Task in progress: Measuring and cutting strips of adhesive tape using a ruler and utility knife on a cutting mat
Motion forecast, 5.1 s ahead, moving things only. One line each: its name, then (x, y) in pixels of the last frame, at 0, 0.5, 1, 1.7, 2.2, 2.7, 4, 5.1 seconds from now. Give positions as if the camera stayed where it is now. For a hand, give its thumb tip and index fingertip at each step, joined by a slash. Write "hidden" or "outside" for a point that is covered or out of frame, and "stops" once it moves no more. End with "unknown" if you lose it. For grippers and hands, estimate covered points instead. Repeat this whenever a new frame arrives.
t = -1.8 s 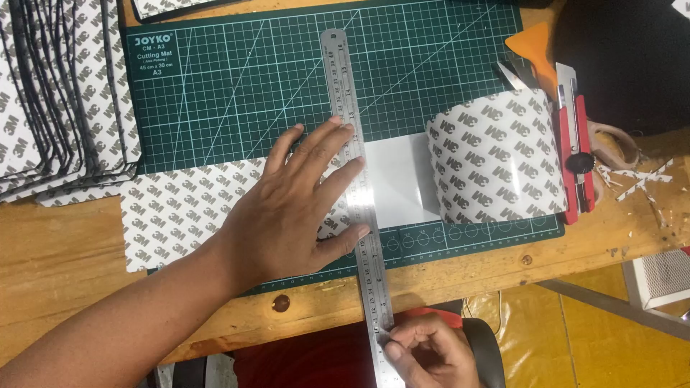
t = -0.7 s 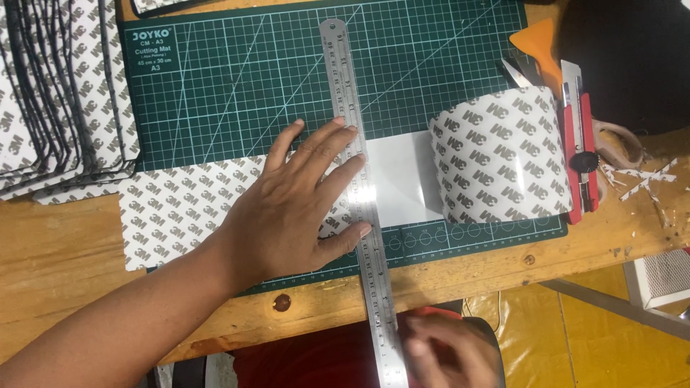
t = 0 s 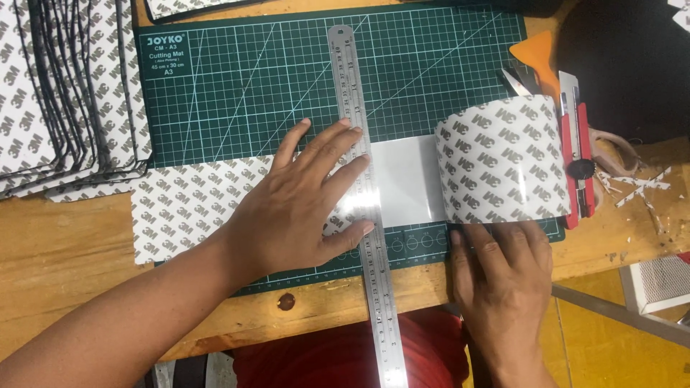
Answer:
red utility knife: (576, 152) (576, 152) (576, 152) (576, 152) (576, 152) (576, 152) (576, 152) (688, 220)
right hand: (459, 233)/(466, 224) (458, 232)/(467, 227) (408, 314)/(416, 297) (392, 320)/(399, 299) (392, 322)/(399, 300) (392, 321)/(398, 299) (559, 234)/(583, 218) (655, 255)/(622, 307)

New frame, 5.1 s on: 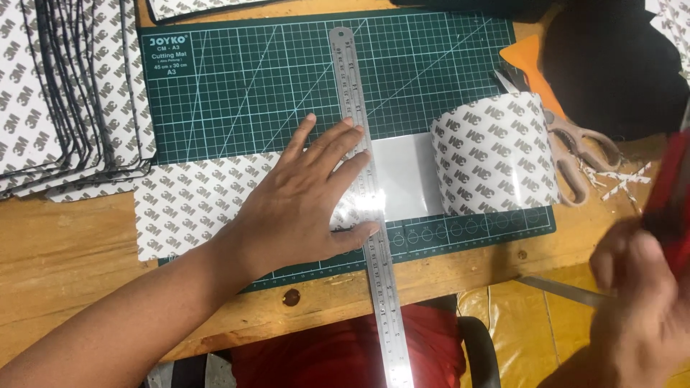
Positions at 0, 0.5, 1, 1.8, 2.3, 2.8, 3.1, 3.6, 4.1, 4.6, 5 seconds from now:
red utility knife: (668, 199) (405, 212) (389, 199) (384, 199) (382, 200) (383, 200) (382, 204) (384, 208) (386, 213) (386, 219) (389, 232)
right hand: (639, 238)/(611, 288) (402, 267)/(421, 204) (389, 248)/(404, 185) (382, 241)/(393, 186) (382, 243)/(392, 191) (385, 246)/(391, 193) (383, 251)/(391, 199) (383, 256)/(393, 202) (384, 260)/(393, 207) (385, 269)/(394, 215) (387, 282)/(399, 229)

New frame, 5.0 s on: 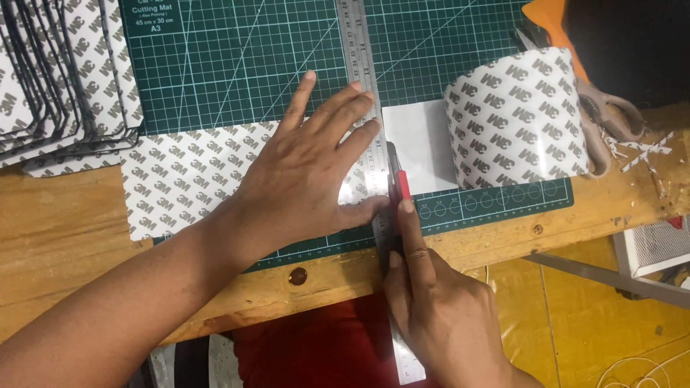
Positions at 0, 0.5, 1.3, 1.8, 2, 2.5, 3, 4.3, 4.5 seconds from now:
red utility knife: (404, 208) (407, 226) (413, 260) (415, 267) (446, 293) (610, 159) (579, 182) (586, 183) (586, 183)
left hand: (390, 204)/(378, 122) (391, 205)/(378, 120) (388, 204)/(377, 121) (388, 203)/(378, 119) (389, 204)/(379, 116) (383, 198)/(369, 128) (350, 205)/(328, 106) (304, 136)/(294, 121) (305, 138)/(296, 122)
right hand: (397, 262)/(411, 206) (399, 282)/(412, 225) (404, 311)/(416, 263) (414, 325)/(425, 276) (459, 349)/(471, 296) (611, 192)/(621, 180) (603, 169)/(608, 142) (552, 249)/(561, 237) (430, 179)/(435, 120)

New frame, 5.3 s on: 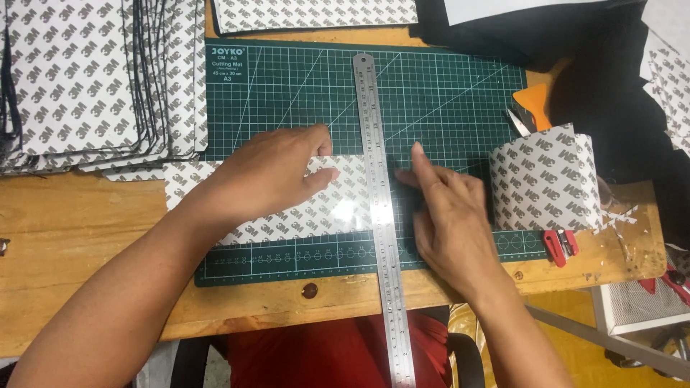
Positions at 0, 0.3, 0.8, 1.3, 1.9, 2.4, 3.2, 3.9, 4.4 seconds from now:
flat strip of 3M tape: (277, 202) (277, 200) (276, 201) (278, 200) (272, 193) (289, 177) (329, 123) (319, 54) outside
left hand: (331, 174)/(323, 162) (332, 174)/(324, 163) (329, 175)/(320, 167) (329, 171)/(323, 163) (321, 161)/(314, 158) (314, 138)/(306, 138) (298, 76)/(278, 81) (275, 53)/(269, 52) (281, 4)/(273, 9)
right hand: (427, 206)/(428, 150) (449, 226)/(439, 182) (420, 222)/(426, 180) (434, 278)/(441, 280) (388, 273)/(384, 243) (397, 266)/(393, 238) (378, 212)/(374, 191) (436, 167)/(436, 137) (426, 173)/(419, 145)

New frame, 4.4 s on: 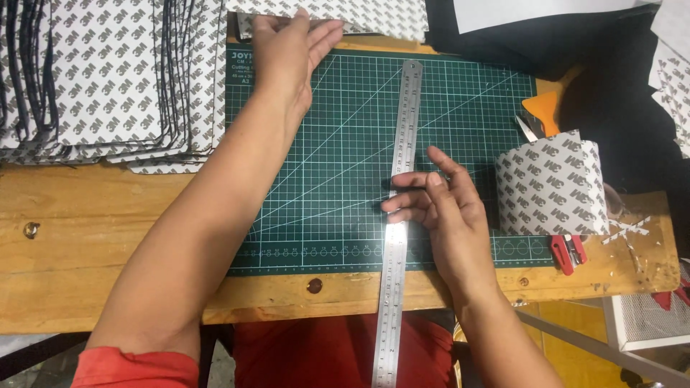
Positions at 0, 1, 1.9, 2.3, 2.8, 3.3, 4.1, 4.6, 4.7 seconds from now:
steel ruler: (397, 221) (397, 221) (397, 221) (397, 221) (397, 221) (399, 219) (393, 220) (469, 227) (504, 230)
roll of 3M tape: (550, 185) (550, 185) (548, 193) (446, 191) (322, 211) (154, 212) (159, 201) stops
flat strip of 3M tape: (318, 9) (332, 23) stops
left hand: (301, 13)/(292, 18) (338, 40)/(345, 40) (366, 143)/(378, 143) (354, 154)/(382, 130) (277, 221)/(306, 176) (124, 248)/(99, 199) (148, 240)/(94, 183) (141, 241)/(88, 175) (137, 245)/(87, 175)
right hand: (433, 175)/(427, 148) (445, 246)/(440, 227) (646, 234)/(577, 210) (580, 143)/(456, 155) (443, 120)/(364, 161) (409, 233)/(397, 215) (405, 313)/(421, 271) (470, 316)/(487, 278) (491, 311)/(511, 279)

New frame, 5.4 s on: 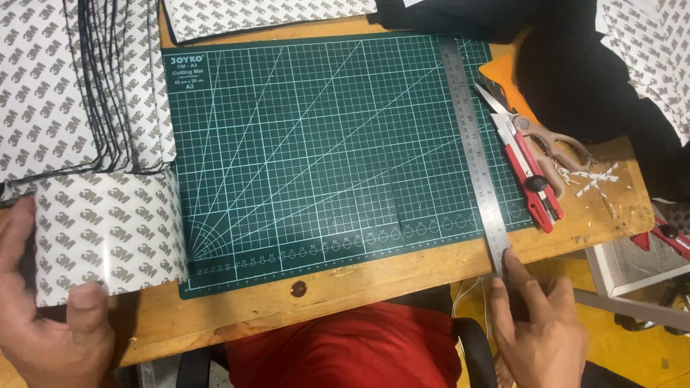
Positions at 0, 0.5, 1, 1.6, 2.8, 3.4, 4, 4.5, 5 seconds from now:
steel ruler: (487, 199) (505, 195) (494, 180) stops
roll of 3M tape: (110, 236) (116, 235) (116, 228) (107, 233) (55, 239) (62, 236) (52, 237) (47, 240) (72, 236)
left hand: (92, 283)/(24, 208) (124, 280)/(35, 211) (145, 272)/(47, 204) (146, 277)/(44, 209) (12, 286)/outside (20, 291)/outside (15, 297)/outside outside (24, 300)/outside
right hand: (495, 286)/(509, 256) (505, 261)/(529, 238) (317, 232)/(317, 236) (225, 215)/(241, 221) (271, 207)/(274, 217) (306, 196)/(314, 209) (352, 185)/(355, 195) (373, 193)/(375, 204) (415, 187)/(416, 199)

